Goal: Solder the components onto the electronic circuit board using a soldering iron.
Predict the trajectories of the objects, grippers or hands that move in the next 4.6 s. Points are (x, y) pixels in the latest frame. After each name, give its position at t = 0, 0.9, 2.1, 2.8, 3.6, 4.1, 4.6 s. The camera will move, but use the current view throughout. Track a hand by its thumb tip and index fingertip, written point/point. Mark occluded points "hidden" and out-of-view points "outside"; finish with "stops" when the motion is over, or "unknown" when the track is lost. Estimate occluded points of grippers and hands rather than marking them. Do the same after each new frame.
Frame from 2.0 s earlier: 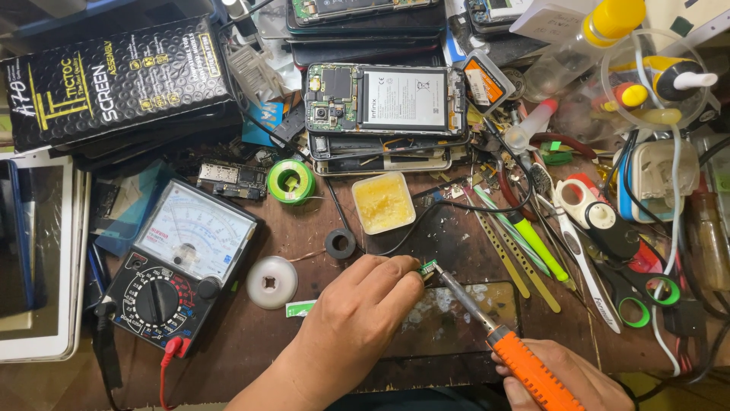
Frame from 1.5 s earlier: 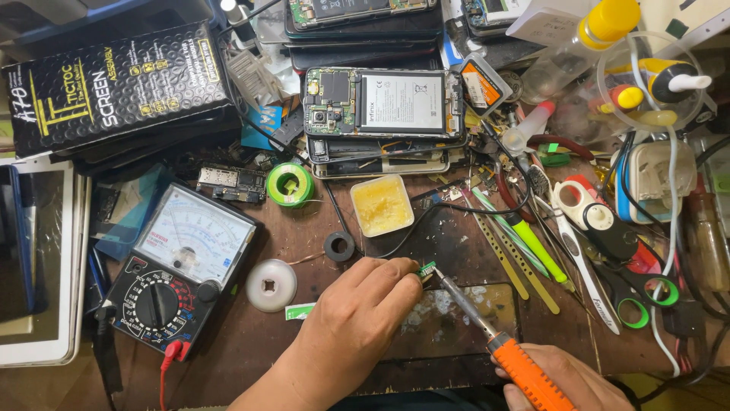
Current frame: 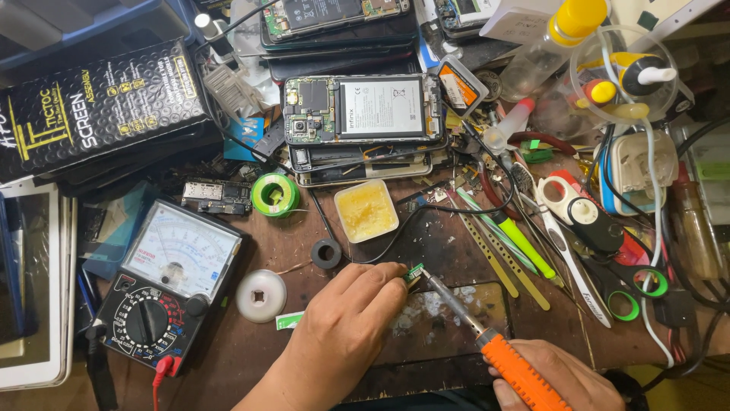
orange soldering iron: (509, 362) (509, 363) (509, 363) (509, 360) (511, 358) (550, 345) (549, 338)
left hand: (388, 288)/(397, 297) (393, 288)/(397, 298) (391, 289)/(398, 297) (393, 289)/(396, 299) (391, 289)/(398, 296) (375, 289)/(391, 299) (365, 289)/(387, 293)
right hand: (501, 362)/(490, 350) (504, 365)/(489, 353) (506, 366)/(490, 355) (512, 363)/(491, 359) (506, 361)/(491, 358) (547, 356)/(524, 336) (549, 352)/(525, 332)

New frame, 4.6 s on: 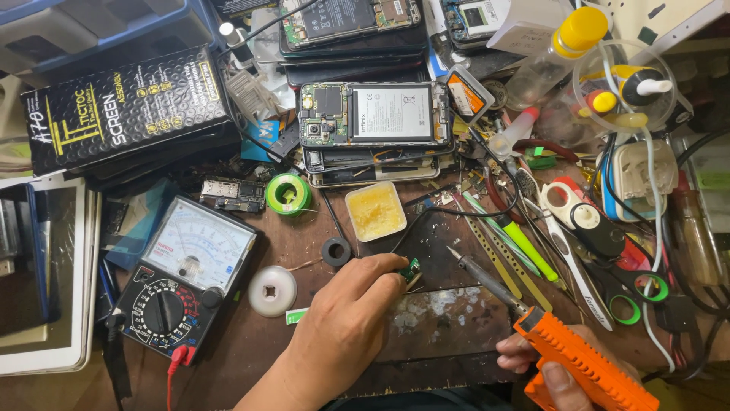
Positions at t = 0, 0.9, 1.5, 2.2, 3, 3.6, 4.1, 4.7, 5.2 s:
orange soldering iron: (552, 339) (548, 323) (554, 319) (558, 314) (564, 315) (564, 313) (559, 309) (566, 298) (569, 296)
small green circuit board: (412, 267) (411, 268) (413, 267) (410, 268) (405, 270) (400, 262) (400, 262) (400, 262) (404, 253)
left hand: (373, 286)/(395, 290) (373, 286)/(396, 289) (380, 284)/(396, 289) (368, 288)/(393, 293) (403, 310)/(392, 294) (386, 298)/(390, 279) (385, 297)/(391, 294) (382, 297)/(382, 294) (402, 294)/(402, 294)
right hand: (552, 353)/(528, 333) (550, 337)/(521, 319) (560, 340)/(517, 329) (567, 338)/(523, 325) (568, 330)/(526, 326) (565, 329)/(528, 321) (560, 332)/(523, 316) (595, 302)/(534, 317) (597, 304)/(535, 315)

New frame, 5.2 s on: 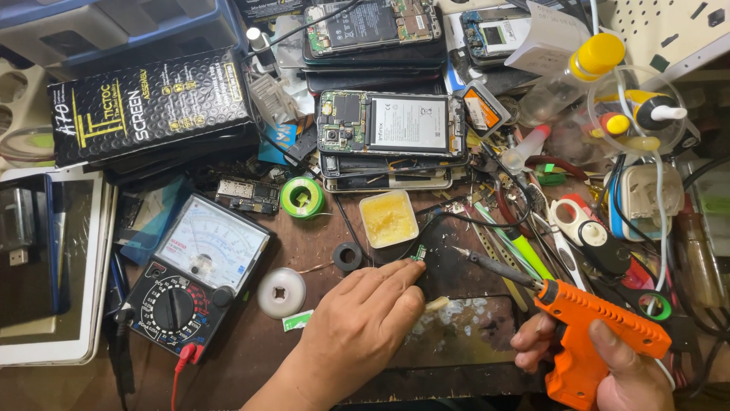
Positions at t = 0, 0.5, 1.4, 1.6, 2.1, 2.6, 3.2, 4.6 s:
orange soldering iron: (573, 307) (574, 311) (572, 310) (571, 310) (559, 309) (563, 302) (549, 319) (537, 338)
small green circuit board: (419, 256) (433, 277) (425, 270) (424, 269) (420, 275) (412, 271) (417, 270) (422, 271)
left hand: (413, 296)/(413, 297) (418, 303)/(418, 309) (415, 305)/(428, 312) (416, 302)/(424, 308) (390, 281)/(393, 287) (418, 306)/(415, 309) (401, 298)/(407, 300) (409, 276)/(400, 300)
right hand: (600, 316)/(537, 325) (600, 325)/(535, 325) (596, 323)/(533, 328) (595, 325)/(532, 328) (570, 323)/(527, 312) (572, 313)/(532, 303) (550, 337)/(539, 306) (531, 351)/(512, 330)

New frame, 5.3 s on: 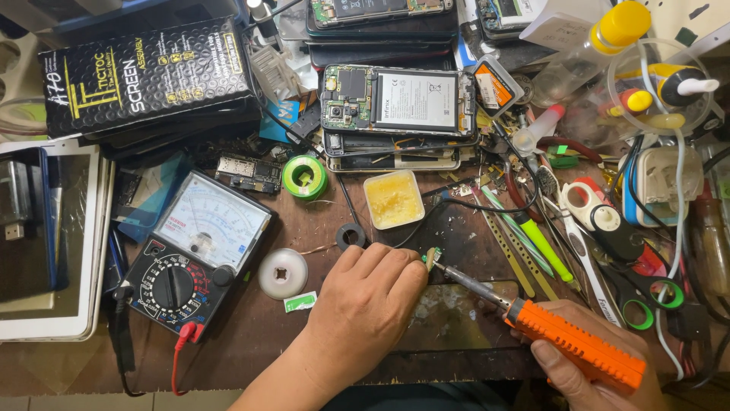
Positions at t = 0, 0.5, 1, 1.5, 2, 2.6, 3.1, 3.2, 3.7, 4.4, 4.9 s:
orange soldering iron: (545, 325) (544, 328) (543, 328) (544, 329) (543, 332) (541, 339) (545, 344) (548, 344) (540, 349) (539, 349) (559, 330)
left hand: (414, 262)/(407, 287) (420, 264)/(409, 289) (416, 272)/(413, 289) (419, 274)/(412, 289) (418, 277)/(413, 285) (425, 276)/(412, 290) (423, 277)/(411, 289) (423, 280)/(412, 290) (420, 282)/(417, 290) (423, 281)/(418, 289) (400, 278)/(412, 285)
right hand: (538, 338)/(518, 322) (537, 342)/(520, 323) (534, 342)/(520, 322) (535, 343)/(522, 322) (535, 347)/(520, 325) (532, 350)/(519, 330) (536, 351)/(520, 332) (537, 350)/(523, 333) (529, 359)/(516, 336) (529, 359)/(516, 338) (554, 346)/(527, 320)

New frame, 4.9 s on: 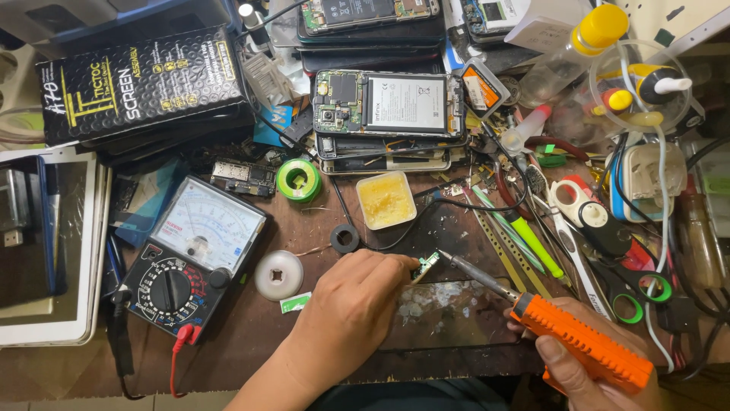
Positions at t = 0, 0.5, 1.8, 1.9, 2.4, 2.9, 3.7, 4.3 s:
orange soldering iron: (551, 323) (543, 335) (529, 339) stops
left hand: (394, 275)/(406, 281) (400, 277)/(409, 274) (381, 280)/(407, 276) stops
right hand: (545, 338)/(520, 314) (534, 351)/(517, 323) (519, 355)/(510, 331) (518, 354)/(509, 328) (521, 355)/(511, 333) stops

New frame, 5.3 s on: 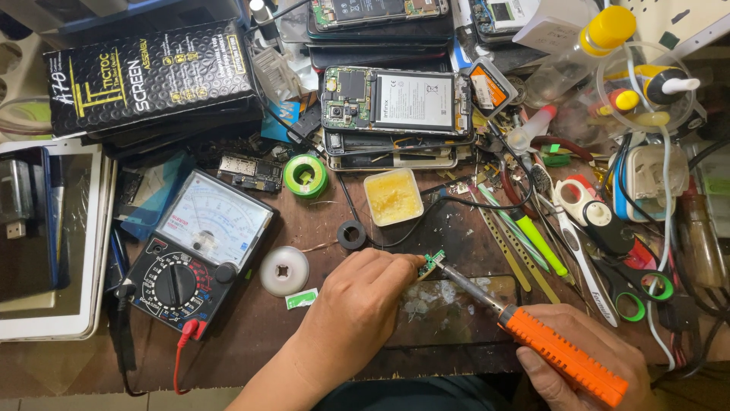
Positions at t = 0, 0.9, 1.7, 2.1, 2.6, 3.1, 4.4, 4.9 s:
orange soldering iron: (534, 335) (552, 331) (565, 326) (575, 318) (576, 317) (576, 316) (575, 316) (570, 325)
left hand: (385, 279)/(416, 272) (387, 277)/(414, 275) (413, 285)/(400, 289) (421, 295)/(388, 297) (418, 324)/(409, 293) (397, 285)/(426, 262) (398, 271)/(422, 261) (392, 270)/(421, 262)
right hand: (526, 350)/(516, 327) (549, 344)/(529, 322) (560, 334)/(539, 313) (577, 332)/(555, 304) (578, 331)/(550, 312) (579, 330)/(550, 317) (574, 328)/(552, 312) (567, 336)/(543, 311)

